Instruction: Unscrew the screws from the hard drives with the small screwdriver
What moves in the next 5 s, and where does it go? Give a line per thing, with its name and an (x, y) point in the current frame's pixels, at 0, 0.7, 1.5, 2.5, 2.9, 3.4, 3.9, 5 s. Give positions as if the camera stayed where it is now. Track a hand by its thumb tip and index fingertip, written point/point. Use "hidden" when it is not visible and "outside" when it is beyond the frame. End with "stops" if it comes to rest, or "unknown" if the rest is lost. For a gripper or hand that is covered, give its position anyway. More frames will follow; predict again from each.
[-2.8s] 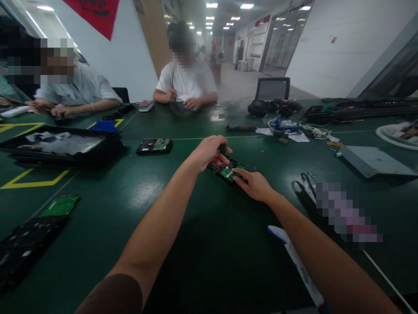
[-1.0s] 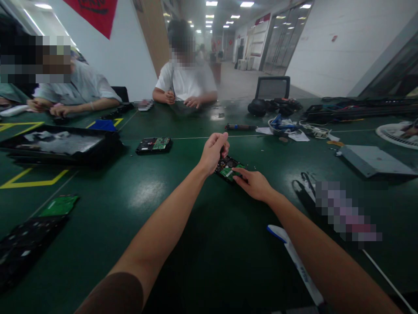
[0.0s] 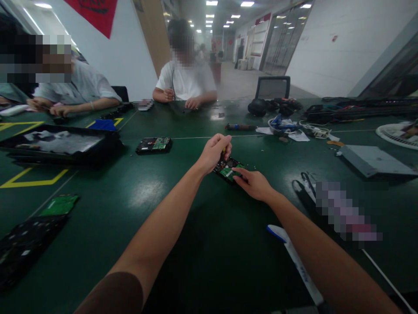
left hand: (232, 135)/(227, 145) (231, 132)/(228, 143) (228, 133)/(230, 140) (235, 130)/(232, 143) (234, 131)/(230, 143) (227, 130)/(225, 139) stops

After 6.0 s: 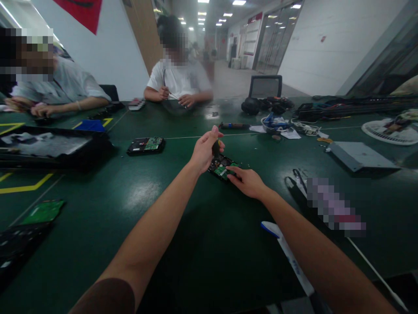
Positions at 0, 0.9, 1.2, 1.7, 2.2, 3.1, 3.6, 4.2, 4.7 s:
left hand: (219, 125)/(221, 138) (221, 127)/(223, 139) (226, 131)/(224, 140) (228, 136)/(226, 141) (227, 134)/(222, 144) (226, 130)/(225, 141) (222, 132)/(221, 143) (227, 133)/(221, 144) (228, 135)/(225, 143)

